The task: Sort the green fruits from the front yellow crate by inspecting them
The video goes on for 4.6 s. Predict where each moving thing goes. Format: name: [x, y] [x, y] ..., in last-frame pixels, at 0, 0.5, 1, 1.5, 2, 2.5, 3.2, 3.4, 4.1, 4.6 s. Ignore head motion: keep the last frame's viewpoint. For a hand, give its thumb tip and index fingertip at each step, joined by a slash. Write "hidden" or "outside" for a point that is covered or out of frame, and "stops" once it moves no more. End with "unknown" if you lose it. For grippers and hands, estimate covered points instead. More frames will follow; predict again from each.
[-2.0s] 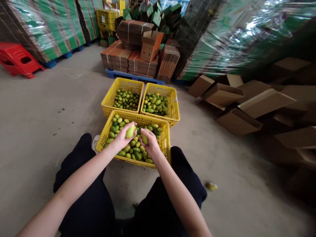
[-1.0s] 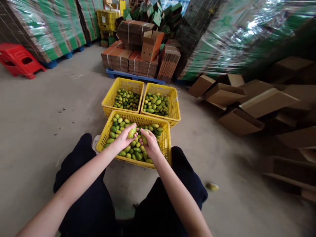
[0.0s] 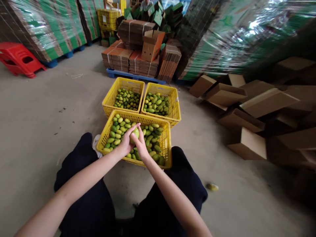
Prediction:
small yellow-green mango: [135, 134] [135, 137] [134, 128] [137, 130] [131, 129] [134, 132] [135, 127] [132, 128] [132, 129] [133, 131]
medium olive-green mango: [140, 134] [140, 134] [148, 132] [147, 133] [150, 132] [149, 136] [148, 129] [149, 133] [147, 134] [145, 137]
left hand: [134, 125]/[137, 124] [136, 128]/[138, 127] [141, 131]/[139, 124] [145, 136]/[146, 125] [133, 121]/[137, 124] [135, 124]/[137, 130] [134, 120]/[139, 122] [134, 121]/[136, 124] [134, 121]/[136, 125] [133, 124]/[138, 126]
right hand: [133, 132]/[136, 126] [137, 134]/[137, 129] [143, 133]/[146, 127] [143, 136]/[144, 129] [148, 128]/[149, 126] [148, 128]/[146, 130] [151, 127]/[152, 125] [149, 127]/[148, 128] [149, 125]/[147, 130] [146, 127]/[144, 130]

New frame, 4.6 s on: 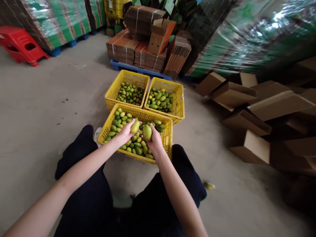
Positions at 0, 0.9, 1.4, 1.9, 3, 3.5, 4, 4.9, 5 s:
small yellow-green mango: [135, 126] [133, 123] [136, 130] [135, 131] [136, 125] [139, 153] [139, 77] hidden hidden
medium olive-green mango: [147, 132] [151, 130] [151, 136] [150, 137] [149, 129] [159, 132] [158, 137] [167, 113] [179, 86]
left hand: [136, 119]/[141, 121] [134, 116]/[137, 115] [136, 118]/[138, 122] [137, 118]/[137, 124] [134, 118]/[138, 118] [144, 154]/[143, 151] [128, 80]/[129, 82] [122, 142]/[121, 145] [121, 142]/[120, 144]
right hand: [149, 122]/[147, 125] [155, 122]/[152, 121] [151, 122]/[149, 129] [149, 123]/[149, 131] [153, 123]/[149, 122] [159, 125]/[159, 125] [159, 129]/[159, 129] [171, 109]/[166, 110] [180, 105]/[177, 107]

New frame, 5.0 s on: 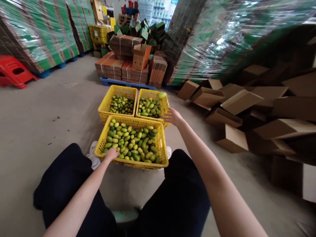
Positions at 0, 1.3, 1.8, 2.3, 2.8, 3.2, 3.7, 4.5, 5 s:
small bright green mango: hidden hidden [123, 151] [122, 153] [122, 141] [132, 122] [138, 123] stops
large dark green mango: hidden hidden hidden hidden [143, 133] [145, 126] [148, 125] [149, 125] [148, 128]
left hand: [118, 152]/[117, 154] [125, 155]/[124, 145] [124, 154]/[122, 149] [124, 155]/[121, 151] [127, 145]/[123, 145] [138, 127]/[135, 123] [142, 128]/[139, 120] [144, 127]/[142, 121] [140, 121]/[141, 124]
right hand: [165, 110]/[163, 112] [123, 151]/[123, 151] [140, 147]/[142, 144] [139, 146]/[143, 143] [145, 134]/[144, 133] [145, 131]/[145, 122] [144, 130]/[145, 118] [147, 129]/[148, 120] [150, 121]/[148, 123]

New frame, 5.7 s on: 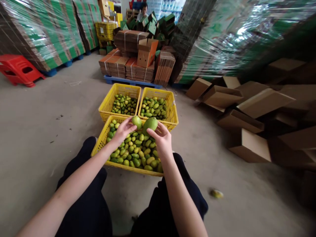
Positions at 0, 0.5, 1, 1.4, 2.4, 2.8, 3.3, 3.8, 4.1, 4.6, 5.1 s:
small bright green mango: [137, 122] [130, 131] [129, 133] [131, 133] [132, 133] [132, 130] [133, 129] [139, 126] [139, 127] [134, 132] [128, 128]
large dark green mango: [150, 126] [147, 137] [147, 137] [147, 136] [144, 133] [144, 132] [145, 132] [153, 129] [149, 129] [145, 134] [145, 136]
left hand: [136, 126]/[135, 118] [132, 119]/[134, 127] [133, 121]/[134, 127] [131, 123]/[136, 127] [133, 129]/[133, 128] [133, 126]/[136, 127] [131, 124]/[138, 129] [142, 132]/[138, 122] [142, 134]/[139, 123] [132, 124]/[137, 125] [126, 119]/[131, 124]
right hand: [149, 129]/[153, 121] [148, 124]/[148, 130] [147, 124]/[143, 130] [151, 124]/[145, 130] [146, 126]/[147, 127] [145, 127]/[147, 127] [147, 126]/[143, 129] [146, 130]/[159, 122] [145, 133]/[149, 124] [148, 130]/[147, 127] [147, 124]/[146, 128]

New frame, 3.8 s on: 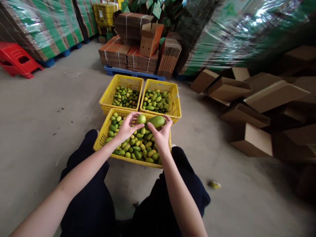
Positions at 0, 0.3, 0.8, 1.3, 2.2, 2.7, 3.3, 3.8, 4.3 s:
small bright green mango: [141, 120] [141, 121] [136, 125] [130, 121] [130, 127] [126, 127] [127, 124] [131, 123] [137, 124]
large dark green mango: [156, 122] [152, 123] [148, 127] [148, 130] [144, 129] [147, 130] [146, 132] [147, 131] [150, 131]
left hand: [145, 125]/[140, 116] [145, 127]/[142, 116] [135, 118]/[140, 119] [128, 112]/[134, 117] [127, 117]/[136, 119] [131, 120]/[131, 120] [132, 116]/[131, 119] [131, 115]/[138, 117] [138, 125]/[143, 118]
right hand: [149, 124]/[163, 115] [148, 126]/[153, 117] [151, 123]/[150, 121] [151, 118]/[149, 121] [149, 119]/[145, 121] [148, 119]/[143, 123] [147, 120]/[144, 123] [150, 119]/[145, 122] [151, 119]/[146, 121]

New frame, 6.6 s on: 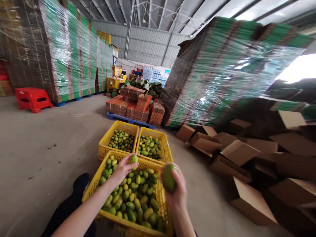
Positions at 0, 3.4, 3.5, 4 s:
large dark green mango: [169, 178] [141, 169] [142, 169] [152, 170]
left hand: [138, 164]/[136, 155] [133, 158]/[140, 160] [134, 158]/[141, 160] [129, 153]/[135, 155]
right hand: [172, 173]/[169, 169] [142, 174]/[147, 166] [139, 174]/[145, 165] [153, 169]/[153, 166]

